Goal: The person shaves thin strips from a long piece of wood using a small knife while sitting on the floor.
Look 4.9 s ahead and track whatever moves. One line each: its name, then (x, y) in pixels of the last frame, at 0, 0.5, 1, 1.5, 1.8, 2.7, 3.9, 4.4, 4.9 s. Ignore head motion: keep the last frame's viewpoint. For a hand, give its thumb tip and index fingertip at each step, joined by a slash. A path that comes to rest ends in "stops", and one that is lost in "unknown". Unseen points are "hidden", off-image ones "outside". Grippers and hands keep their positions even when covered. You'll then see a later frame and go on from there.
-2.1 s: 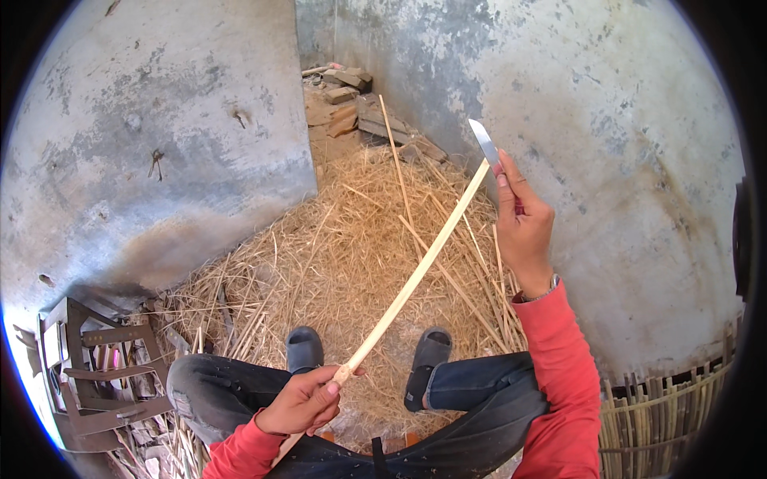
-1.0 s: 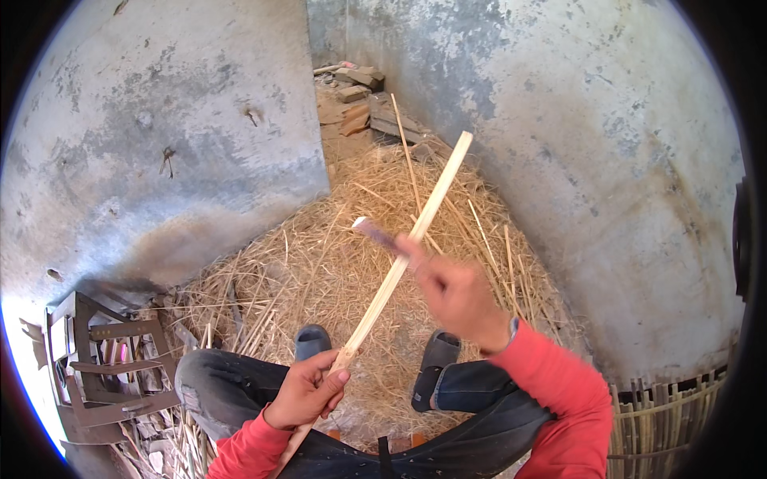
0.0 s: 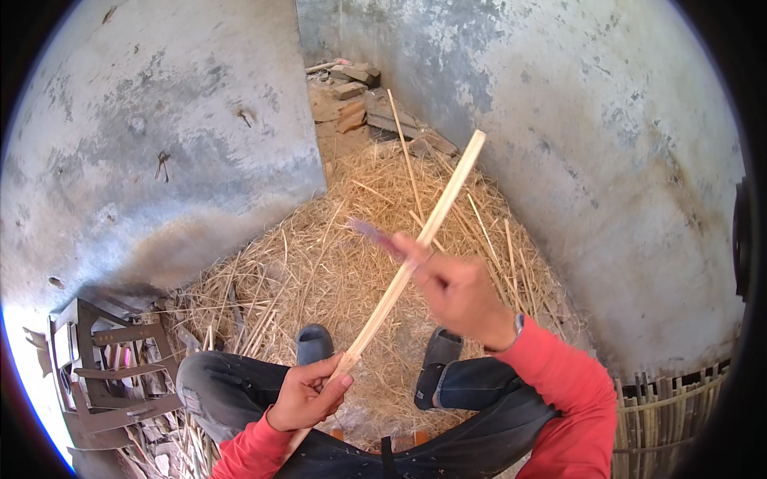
long pale bamboo strip: (386, 305) (391, 315) (397, 315) (395, 321) (391, 309) (385, 305) (367, 295) (366, 295) (359, 306)
small knife with pink handle: (388, 244) (419, 219) (501, 152) (496, 162) (483, 168) (472, 187) (400, 263) (412, 244) (382, 294)
left hand: (348, 382)/(356, 357) (352, 388)/(360, 364) (354, 391)/(363, 368) (350, 393)/(359, 369) (346, 389)/(354, 364) (343, 383)/(352, 359) (337, 372)/(346, 350) (337, 368)/(345, 346) (338, 368)/(350, 352)
right hand: (419, 264)/(406, 243) (441, 240)/(434, 218) (508, 168)/(507, 143) (501, 183)/(496, 158) (486, 201)/(480, 173) (475, 216)/(470, 193) (422, 284)/(412, 271) (424, 272)/(417, 242) (404, 306)/(395, 281)

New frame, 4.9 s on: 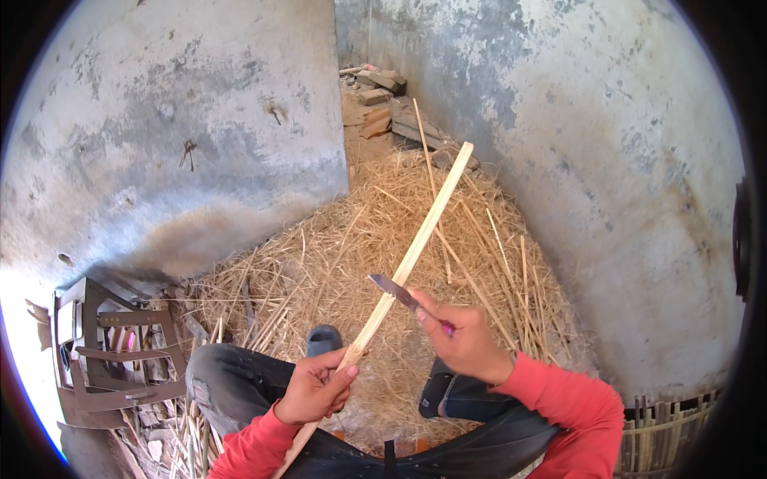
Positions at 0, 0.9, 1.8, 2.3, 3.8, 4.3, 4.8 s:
long pale bamboo strip: (381, 309) (386, 304) (404, 306) (383, 304) (437, 337) (421, 327) (414, 329)
small knife with pink handle: (406, 298) (401, 291) (388, 318) (422, 291) (556, 196) (507, 217) (483, 232)
left hand: (356, 368)/(368, 353) (360, 366)/(370, 347) (382, 370)/(377, 340) (358, 362)/(368, 337) (382, 411)/(388, 377) (375, 399)/(374, 365) (376, 389)/(378, 370)
right hand: (427, 311)/(419, 286) (413, 323)/(403, 295) (394, 346)/(387, 300) (427, 322)/(420, 273) (536, 213)/(561, 182) (485, 247)/(515, 199) (469, 261)/(488, 215)

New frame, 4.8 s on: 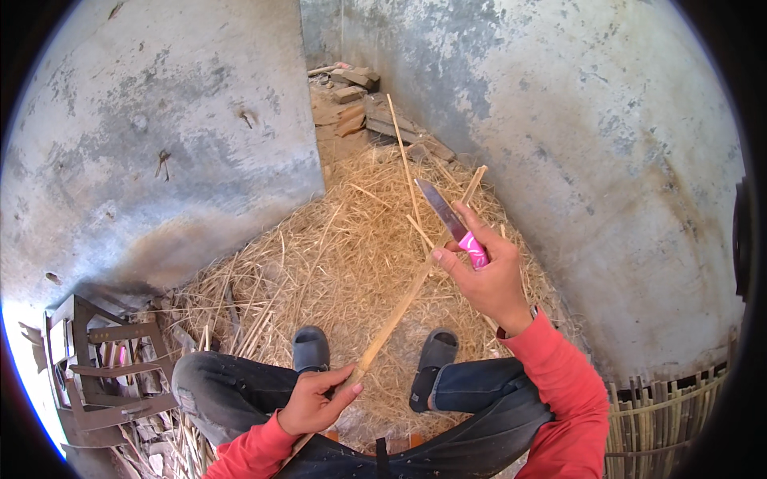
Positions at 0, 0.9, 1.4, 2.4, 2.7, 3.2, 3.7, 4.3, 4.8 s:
long pale bamboo strip: (389, 326) (372, 309) (394, 471) (338, 440) (371, 398) (360, 378) (392, 397) (394, 395) (406, 398)
small knife with pink handle: (454, 224) (425, 277) (459, 471) (483, 373) (452, 326) (449, 303) (494, 349) (416, 395) (412, 386)
left hand: (357, 388)/(358, 368) (334, 370)/(373, 357) outside (287, 462)/(299, 447) (337, 447)/(338, 442) (316, 421)/(311, 421) (367, 424)/(369, 414) (361, 435)/(365, 425) (373, 433)/(376, 422)
right hand: (441, 254)/(459, 206) (395, 331)/(413, 263) outside/(441, 457) (450, 391)/(475, 356) (428, 341)/(444, 317) (435, 311)/(440, 301) (499, 356)/(492, 345) (422, 411)/(439, 409) (414, 401)/(438, 401)

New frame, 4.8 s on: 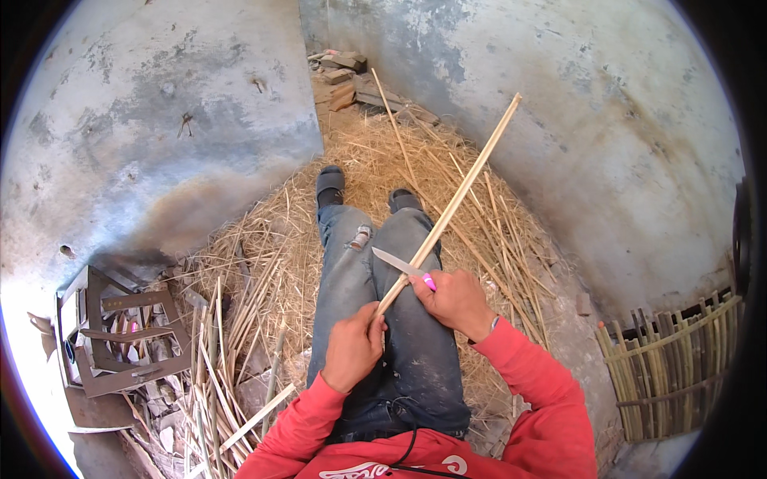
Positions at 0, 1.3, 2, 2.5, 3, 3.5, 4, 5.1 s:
long pale bamboo strip: (405, 278) (395, 292) (383, 311) (375, 323) (391, 297) (403, 279) (379, 311) (371, 313)
small knife with pink handle: (410, 269) (409, 268) (414, 256) (494, 188) (409, 263) (397, 277) (456, 221) (496, 188)
left hand: (378, 318)/(380, 307) (364, 333)/(362, 326) (336, 371)/(334, 369) (302, 399)/(299, 398) (348, 348)/(344, 342) (391, 300)/(385, 298) (321, 381)/(314, 376) (290, 392)/(289, 392)
right hand: (413, 280)/(436, 290) (415, 275)/(439, 290) (419, 264)/(443, 273) (496, 191)/(508, 212) (415, 272)/(436, 283) (403, 288)/(430, 294) (453, 237)/(467, 256) (502, 184)/(506, 217)

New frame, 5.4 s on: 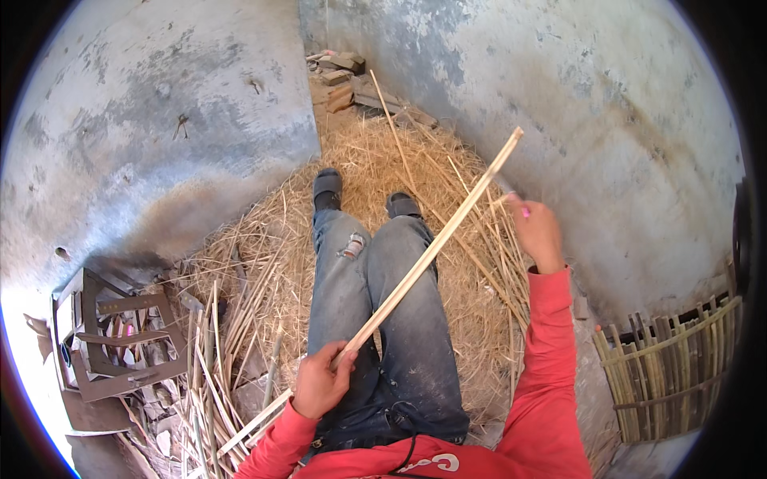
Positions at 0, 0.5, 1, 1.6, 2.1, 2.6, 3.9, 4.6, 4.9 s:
long pale bamboo strip: (388, 305) (395, 305) (392, 305) (385, 305) (385, 301) (399, 290) stops
small knife with pink handle: (511, 194) (572, 228) (537, 192) (510, 210) (467, 237) (472, 223) (453, 245) (463, 237) (478, 231)
left hand: (350, 356)/(347, 351) (323, 363)/(313, 363) (310, 361)/(301, 363) (309, 358)/(298, 361) (309, 354)/(299, 356) (333, 342)/(321, 344) (291, 352)/(285, 350) stops
right hand: (522, 194)/(527, 223) (573, 225)/(580, 243) (543, 198)/(542, 220) (523, 215)/(520, 234) (488, 234)/(487, 259) (482, 237)/(478, 246) (476, 251)/(474, 224) (486, 240)/(485, 215) (492, 242)/(494, 218)

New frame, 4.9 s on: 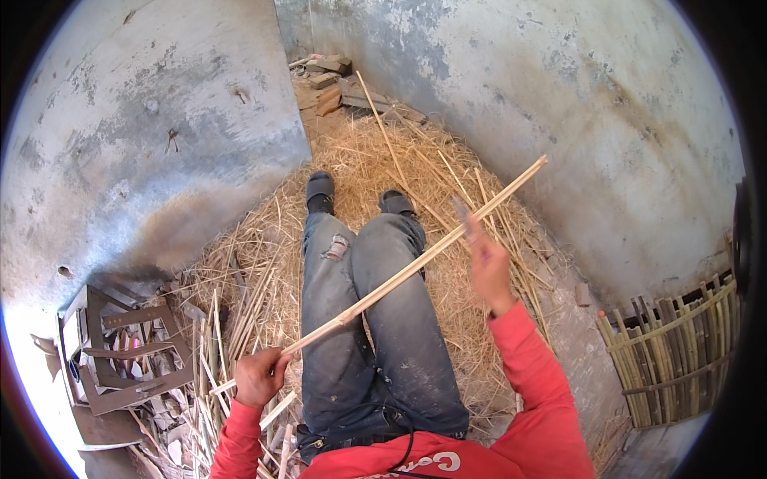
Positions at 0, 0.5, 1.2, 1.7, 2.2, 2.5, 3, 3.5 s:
long pale bamboo strip: (387, 286) (392, 282) (393, 281) (399, 273) (404, 272) (401, 269) (393, 278) (394, 275)
small knife with pink handle: (467, 224) (473, 238) (475, 232) (472, 237) (485, 216) (509, 207) (522, 193) (465, 236)
left hand: (289, 354)/(283, 356) (287, 356)/(281, 359) (287, 354)/(283, 355) (289, 352)/(284, 355) (289, 348)/(286, 352) (288, 350)/(282, 357) (266, 357)/(256, 362) (269, 362)/(262, 371)
right hand: (482, 234)/(482, 210) (485, 244)/(484, 218) (494, 237)/(495, 212) (488, 245)/(483, 224) (494, 234)/(493, 210) (511, 223)/(501, 206) (524, 197)/(522, 218) (483, 235)/(478, 259)

